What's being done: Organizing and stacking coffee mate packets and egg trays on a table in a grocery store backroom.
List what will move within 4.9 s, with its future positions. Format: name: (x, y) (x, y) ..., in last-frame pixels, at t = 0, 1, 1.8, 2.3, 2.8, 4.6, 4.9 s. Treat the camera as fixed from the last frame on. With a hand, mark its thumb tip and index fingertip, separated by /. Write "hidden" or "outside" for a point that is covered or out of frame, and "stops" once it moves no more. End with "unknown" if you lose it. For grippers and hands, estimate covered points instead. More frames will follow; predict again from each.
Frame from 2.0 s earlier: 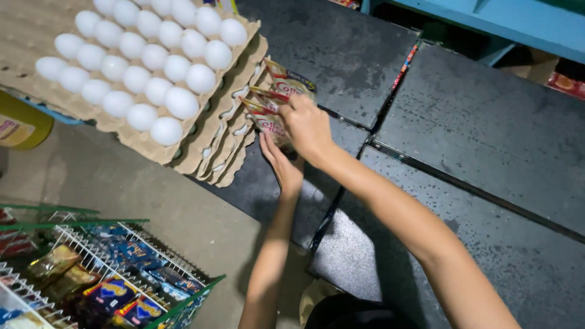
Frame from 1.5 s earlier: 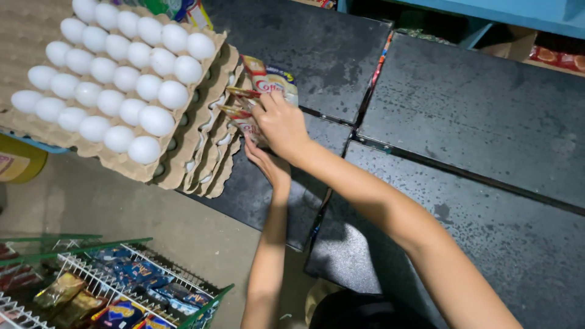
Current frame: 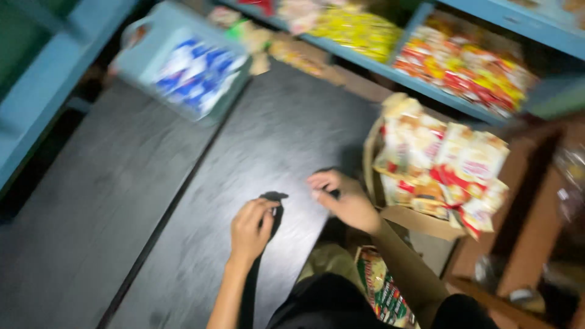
Coffee-mate pouch with red top: hidden hidden hidden hidden hidden (478, 180) (467, 206)
bunch of Coffee-mate pouches: (448, 160) (448, 160) (478, 172) (472, 165) (459, 177) (283, 196) (283, 196)
left hand: (269, 212)/(274, 207) (384, 212)/(389, 207) (385, 214)/(391, 206) (437, 214)/(446, 183) (440, 188)/(446, 186) (408, 219)/(410, 212) (444, 238)/(434, 226)
right hand: (313, 201)/(308, 186) (452, 195)/(475, 169) (466, 200)/(483, 179) (468, 198)/(477, 188) (464, 202)/(463, 196) (494, 241)/(520, 257) (479, 249)/(479, 249)

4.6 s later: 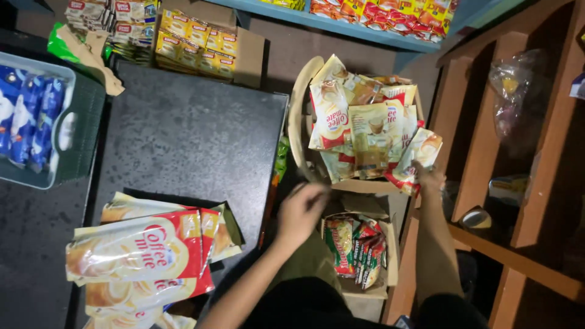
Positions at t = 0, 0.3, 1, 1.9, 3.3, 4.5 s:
Coffee-mate pouch with red top: hidden hidden hidden (202, 256) outside outside
Coffee-mate pouch with red top: (373, 137) (379, 149) (395, 106) hidden (172, 280) (172, 280)
left hand: (324, 201)/(324, 193) (370, 186)/(360, 176) (380, 168)/(369, 155) outside outside outside
right hand: (412, 164)/(435, 167) (402, 177)/(403, 175) (394, 171)/(395, 161) (209, 285)/(185, 266) outside outside

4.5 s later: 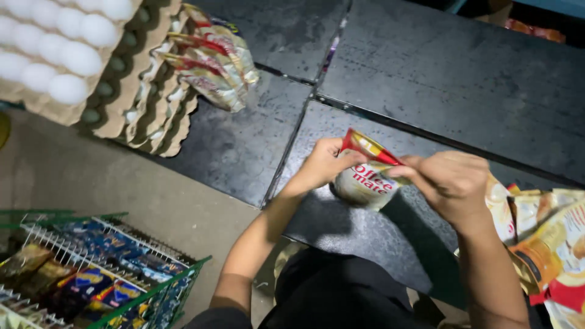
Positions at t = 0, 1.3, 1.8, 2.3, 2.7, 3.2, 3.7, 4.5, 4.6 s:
Coffee-mate pouch with red top: (368, 177) (291, 65) (276, 74) (277, 76) (274, 53) stops
Coffee-mate pouch with red top: (547, 247) (547, 247) (547, 247) (547, 247) (547, 247) (547, 247) outside (541, 188) (524, 185)
left hand: (363, 160)/(363, 137) (267, 32)/(266, 26) (249, 48)/(254, 39) (257, 57)/(262, 37) (374, 94)/(387, 67) (505, 234)/(529, 226) (546, 250)/(561, 225) (494, 183)/(505, 170) (480, 197)/(491, 188)
right hand: (394, 169)/(407, 162) (299, 102)/(308, 79) (283, 104)/(288, 83) (285, 106)/(293, 76) (357, 123)/(383, 83) (561, 271)/outside (568, 265)/(584, 259) (540, 224)/(544, 216) (528, 219)/(531, 213)

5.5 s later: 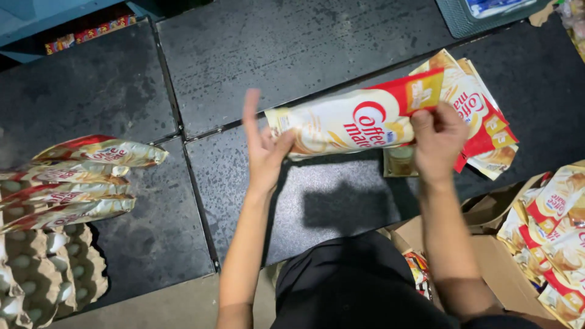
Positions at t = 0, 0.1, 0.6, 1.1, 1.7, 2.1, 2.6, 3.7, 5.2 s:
Coffee-mate pouch with red top: (356, 121) (359, 119) (321, 155) (281, 160) (160, 180) (103, 168) (112, 168) (98, 169) (98, 169)
Coffee-mate pouch with blue promo label: (365, 125) (365, 125) (365, 125) (365, 125) (365, 125) (365, 125) (365, 125) (365, 125) (312, 158)
left hand: (290, 130)/(261, 99) (300, 140)/(283, 109) (319, 157)/(309, 128) (248, 158)/(247, 150) (96, 197)/(86, 193) (25, 180)/(16, 174) (26, 186)/(27, 172) (291, 142)/(295, 127) (304, 181)/(305, 168)
right hand: (415, 109)/(415, 105) (419, 98)/(424, 96) (326, 150)/(330, 134) (304, 166)/(302, 157) (185, 193)/(188, 172) (129, 181)/(121, 159) (139, 178)/(141, 159) (316, 181)/(310, 161) (339, 187)/(335, 164)

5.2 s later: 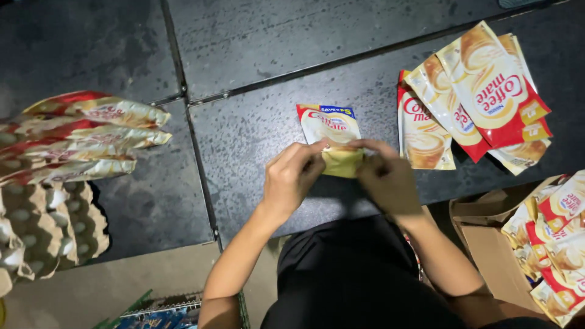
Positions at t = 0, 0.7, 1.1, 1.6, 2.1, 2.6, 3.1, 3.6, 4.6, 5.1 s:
Coffee-mate pouch with blue promo label: (331, 137) (297, 143) (296, 146) (300, 145) (268, 158) (213, 179) (136, 158) (111, 151) (110, 151) (115, 161)
left hand: (320, 162)/(322, 148) (284, 189)/(285, 185) (289, 190)/(276, 171) (294, 158)/(280, 134) (255, 169)/(254, 149) (198, 182)/(194, 170) (90, 171)/(76, 160) (36, 162)/(29, 154) (39, 175)/(8, 150) (181, 132)/(180, 121)
right hand: (356, 171)/(354, 145) (328, 178)/(328, 159) (339, 187)/(333, 150) (318, 168)/(314, 143) (275, 169)/(273, 154) (213, 183)/(211, 170) (151, 184)/(146, 157) (143, 164)/(134, 136) (146, 162)/(141, 138) (243, 153)/(236, 107)

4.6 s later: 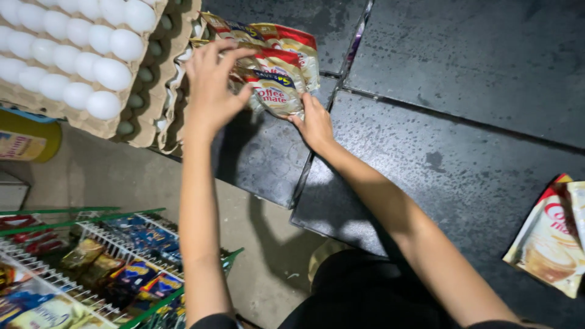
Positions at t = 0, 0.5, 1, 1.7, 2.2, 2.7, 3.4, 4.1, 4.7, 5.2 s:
Coffee-mate pouch with red top: outside outside outside outside (566, 201) (513, 180) (448, 193) (406, 173) (300, 178) (244, 148)
left hand: (249, 85)/(250, 55) (378, 116)/(389, 108) outside outside outside/(584, 218) (493, 208)/(486, 208) (448, 188)/(441, 169) (412, 181)/(410, 158) (292, 178)/(288, 162) (224, 144)/(222, 134)
right hand: (290, 117)/(302, 97) (398, 161)/(421, 120) (580, 282)/outside outside outside (529, 236)/(545, 234) (468, 204)/(489, 188) (422, 193)/(430, 170) (313, 198)/(313, 185) (255, 158)/(255, 143)

